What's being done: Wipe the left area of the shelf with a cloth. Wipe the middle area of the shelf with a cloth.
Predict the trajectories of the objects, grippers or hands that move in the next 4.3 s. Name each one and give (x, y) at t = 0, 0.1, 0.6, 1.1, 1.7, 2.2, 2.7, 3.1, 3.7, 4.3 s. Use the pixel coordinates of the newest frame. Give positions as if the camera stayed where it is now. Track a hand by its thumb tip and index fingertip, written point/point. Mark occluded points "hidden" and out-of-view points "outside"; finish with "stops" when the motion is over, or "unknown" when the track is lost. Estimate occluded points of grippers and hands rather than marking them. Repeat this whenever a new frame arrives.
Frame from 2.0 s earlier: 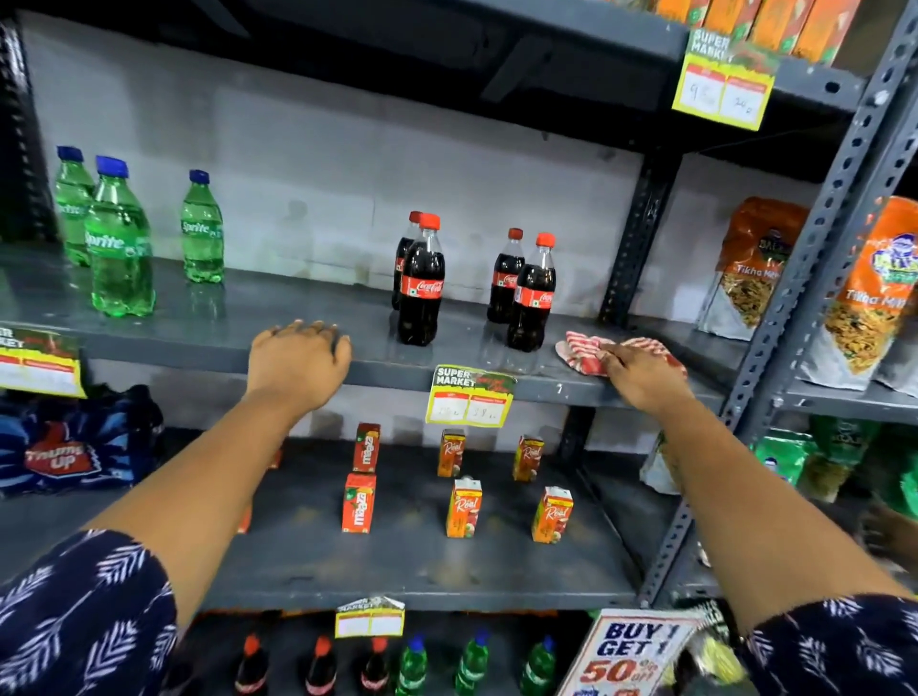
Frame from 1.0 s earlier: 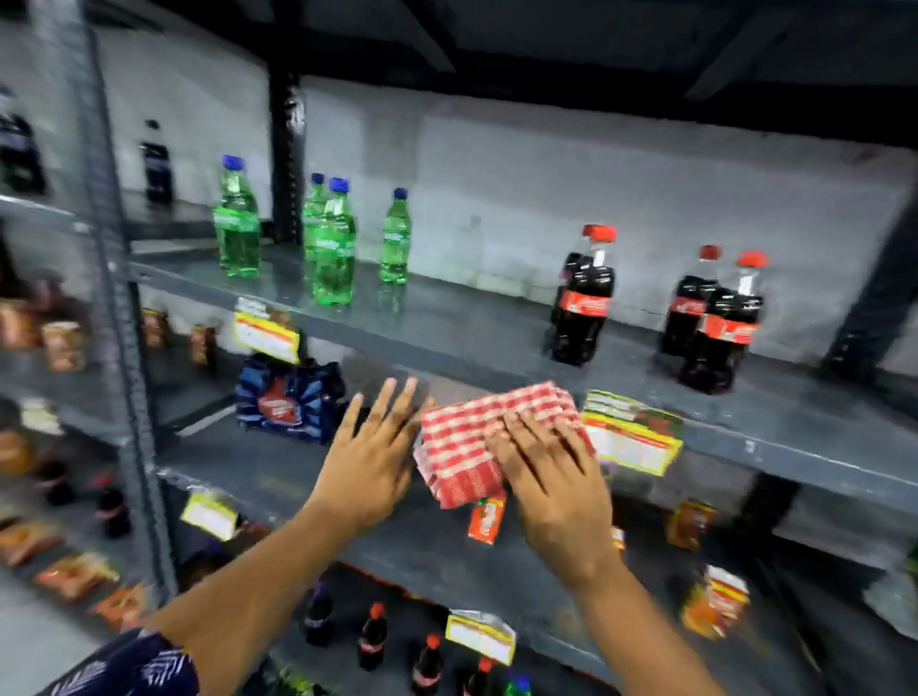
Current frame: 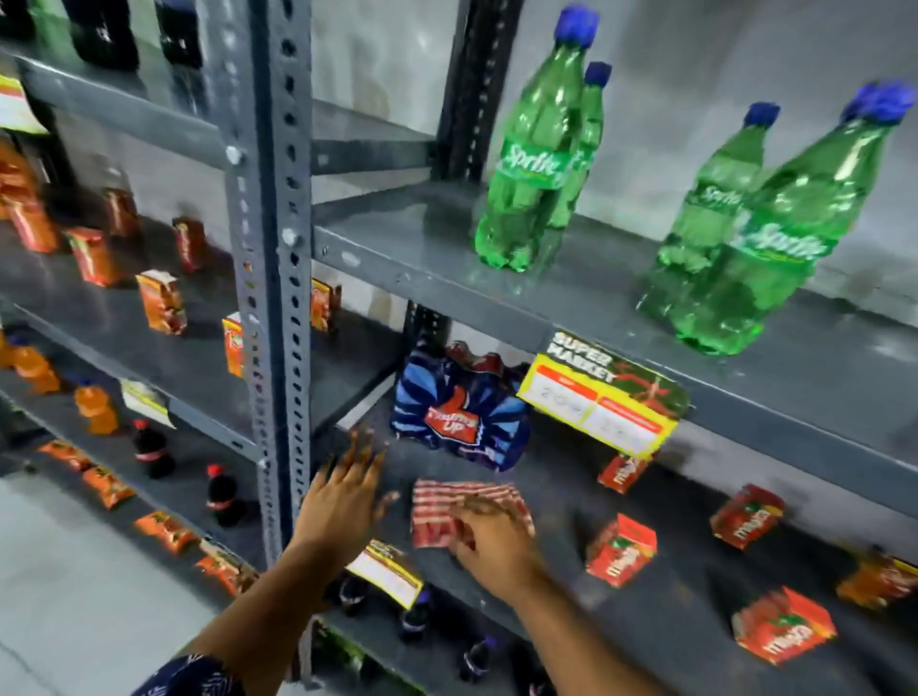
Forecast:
red and white checkered cloth: (466, 512) (464, 509) (466, 515) (489, 572) (486, 501) (509, 643) (552, 608) (668, 652) (656, 651) outside
left hand: (393, 492)/(379, 439) (392, 495)/(379, 447) (388, 496)/(383, 457) (389, 497)/(382, 457) (422, 509)/(411, 467) (477, 547)/(465, 493) (492, 574)/(485, 524) (533, 588)/(506, 527) (568, 609)/(537, 547) outside/(699, 652)
right hand: (456, 529)/(454, 507) (460, 515)/(459, 493) (441, 515)/(453, 478) (447, 612)/(459, 547) (443, 524)/(465, 484) outside/(502, 620) (558, 648)/(541, 575) outside/(671, 617) (646, 654)/(651, 617) outside/(801, 668)

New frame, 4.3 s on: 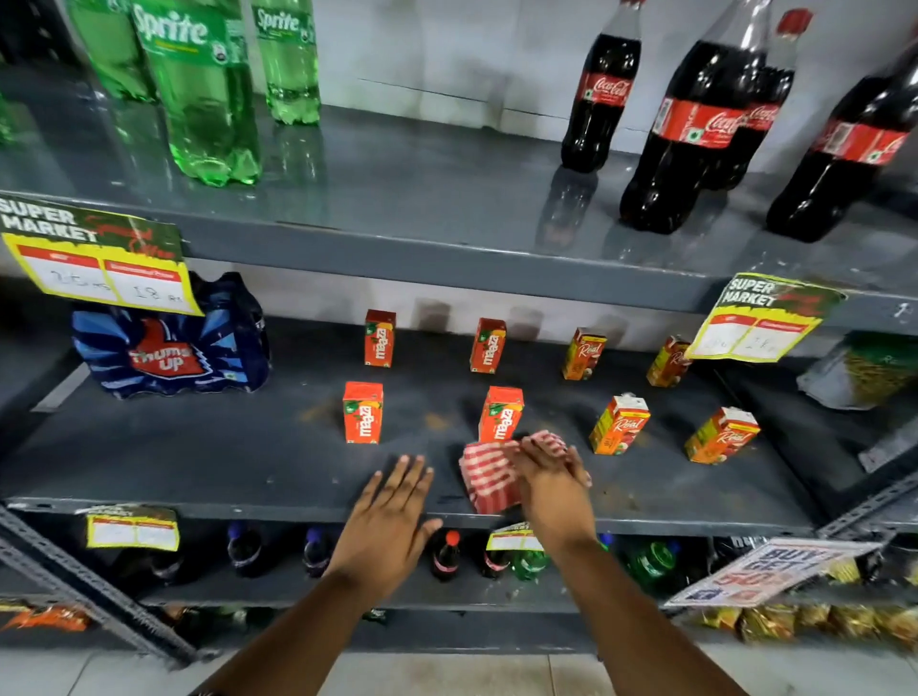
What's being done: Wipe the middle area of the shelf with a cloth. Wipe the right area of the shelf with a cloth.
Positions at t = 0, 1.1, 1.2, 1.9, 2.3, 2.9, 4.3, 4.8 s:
red and white checkered cloth: (514, 468) (535, 516) (546, 536) (601, 482) (649, 556) (661, 486) (789, 385) (703, 384)
left hand: (439, 514)/(427, 462) (462, 503)/(443, 454) (458, 501)/(441, 454) (541, 523)/(518, 516) (599, 524)/(557, 515) (607, 513)/(582, 466) (612, 461)/(564, 430) (606, 461)/(556, 431)
right hand: (521, 471)/(507, 439) (550, 525)/(530, 489) (564, 539)/(541, 508) (616, 525)/(586, 474) (695, 617)/(649, 569) (689, 514)/(651, 477) (821, 394)/(812, 367) (695, 378)/(693, 358)

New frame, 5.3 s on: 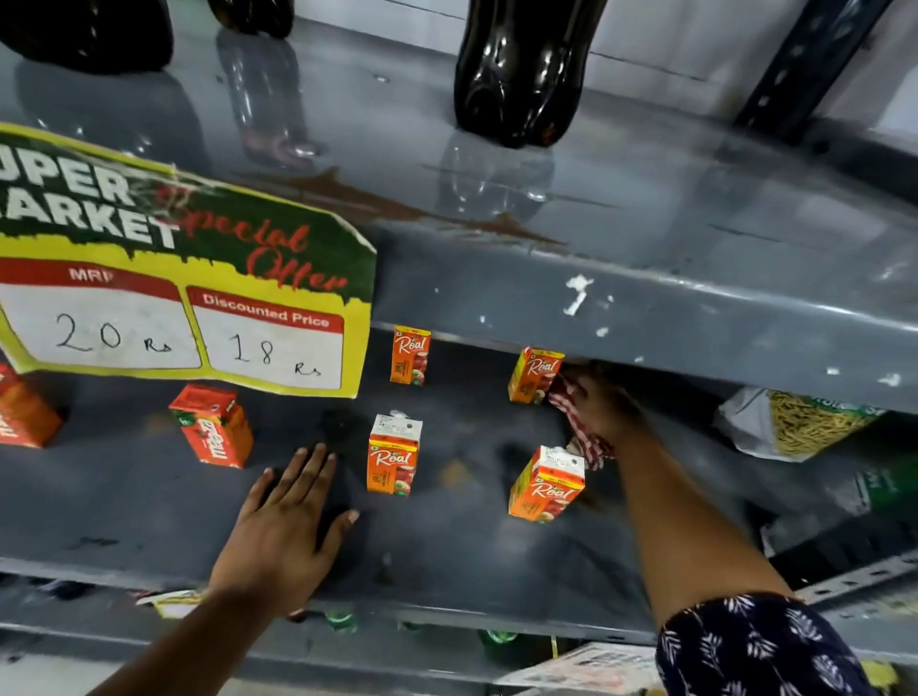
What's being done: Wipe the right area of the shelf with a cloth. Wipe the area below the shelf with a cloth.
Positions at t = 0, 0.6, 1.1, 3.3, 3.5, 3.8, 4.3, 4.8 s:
red and white checkered cloth: (581, 423) (573, 433) (581, 549) hidden (465, 420) (458, 444) (458, 516) (454, 623)
left hand: (349, 508)/(327, 448) (348, 508)/(328, 450) (345, 515)/(328, 453) (323, 491)/(315, 437) (325, 492)/(317, 438) (325, 490)/(318, 439) (323, 489)/(315, 439) (311, 528)/(299, 470)
right hand: (574, 388)/(579, 380) (562, 426)/(582, 396) (573, 514)/(594, 478) unknown

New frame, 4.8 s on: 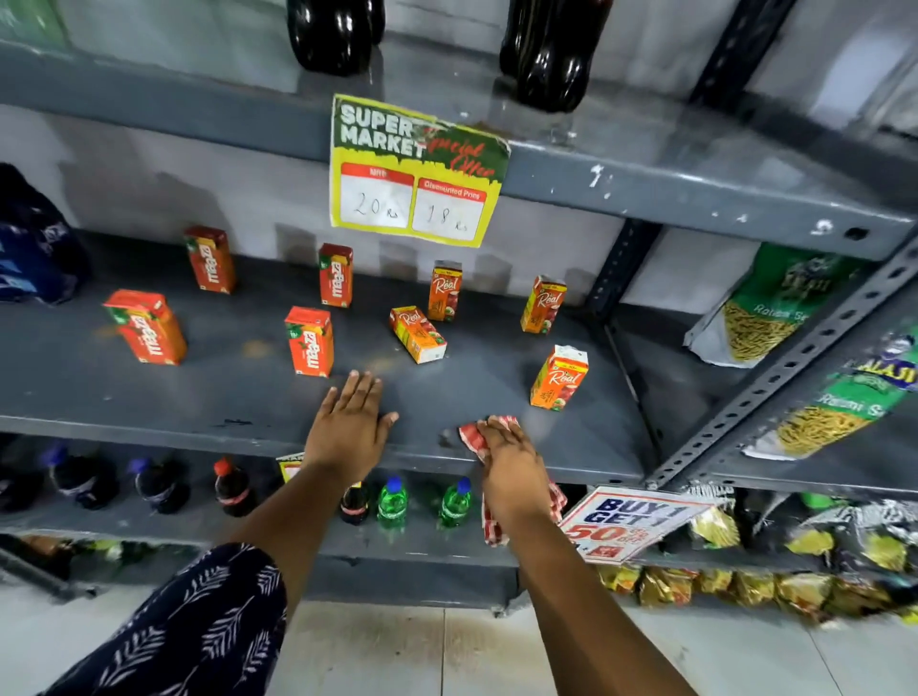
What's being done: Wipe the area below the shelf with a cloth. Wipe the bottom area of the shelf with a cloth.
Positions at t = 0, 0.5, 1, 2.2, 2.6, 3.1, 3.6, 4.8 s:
red and white checkered cloth: (499, 474) (488, 500) (391, 428) (370, 358) (370, 358) (370, 358) (370, 358) (367, 295)
small orange Real juice carton: (417, 334) (417, 334) (417, 334) (405, 320) (420, 329) (452, 344) (454, 350) (457, 350)
left hand: (390, 413)/(374, 376) (302, 420)/(295, 384) (263, 384)/(258, 345) stops
right hand: (501, 459)/(486, 413) (487, 457)/(473, 441) (387, 381)/(379, 370) (410, 321)/(426, 311) (410, 330)/(430, 324) (417, 355)/(467, 350) (418, 365)/(470, 356) (361, 269)/(370, 271)

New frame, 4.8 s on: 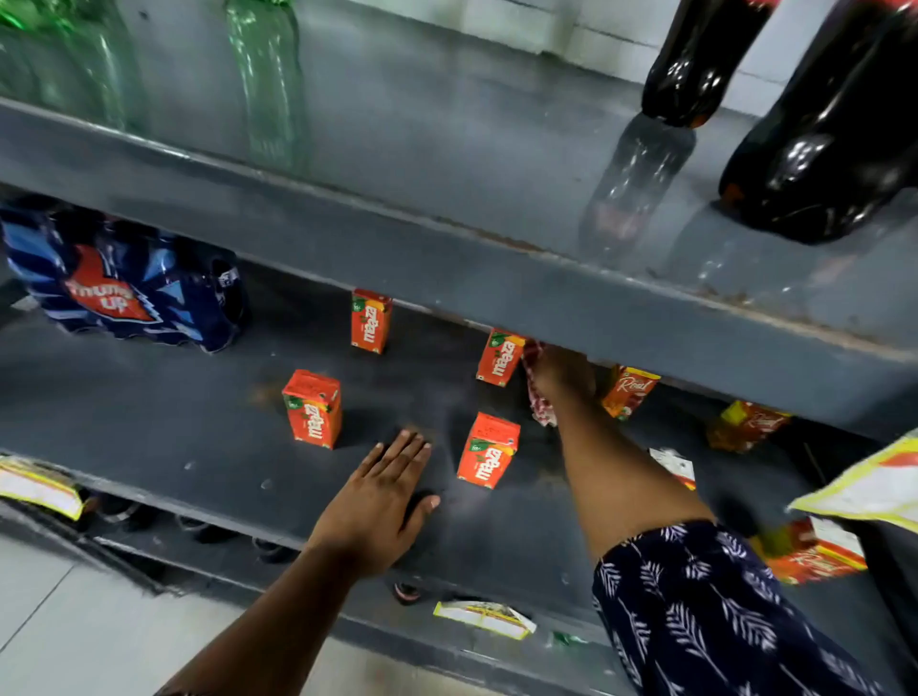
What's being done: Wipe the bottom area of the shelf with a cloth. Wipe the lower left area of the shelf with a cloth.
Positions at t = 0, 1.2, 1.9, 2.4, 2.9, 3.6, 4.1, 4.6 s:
red and white checkered cloth: (541, 385) (549, 561) outside (379, 402) (409, 373) (404, 404) (361, 521) (322, 668)
left hand: (433, 493)/(425, 434) (431, 501)/(425, 444) (239, 566)/(298, 469) (156, 418)/(189, 360) (177, 406)/(190, 362) (197, 409)/(194, 364) (193, 415)/(190, 369) (184, 426)/(182, 373)
right hand: (538, 354)/(542, 351) (530, 554)/(555, 502) outside/(474, 605) (394, 404)/(394, 353) (391, 333)/(413, 349) (391, 411)/(424, 360) (364, 531)/(396, 471) (329, 677)/(351, 600)

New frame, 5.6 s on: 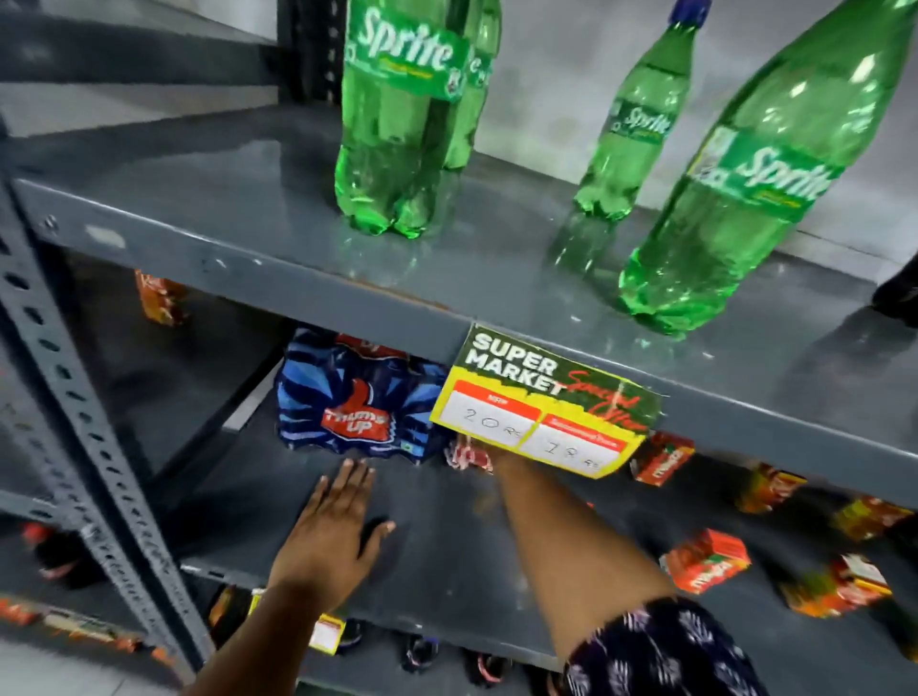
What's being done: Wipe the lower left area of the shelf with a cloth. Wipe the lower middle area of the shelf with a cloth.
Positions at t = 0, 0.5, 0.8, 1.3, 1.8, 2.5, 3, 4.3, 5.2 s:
red and white checkered cloth: hidden hidden hidden (462, 483) (461, 518) (485, 661) outside (485, 550) (476, 615)
left hand: (388, 521)/(367, 460) (387, 518)/(368, 463) (388, 517)/(368, 464) (387, 521)/(369, 466) (387, 521)/(368, 467) (411, 608)/(375, 523) (420, 607)/(383, 530) (395, 599)/(371, 535) (379, 694)/(348, 613)

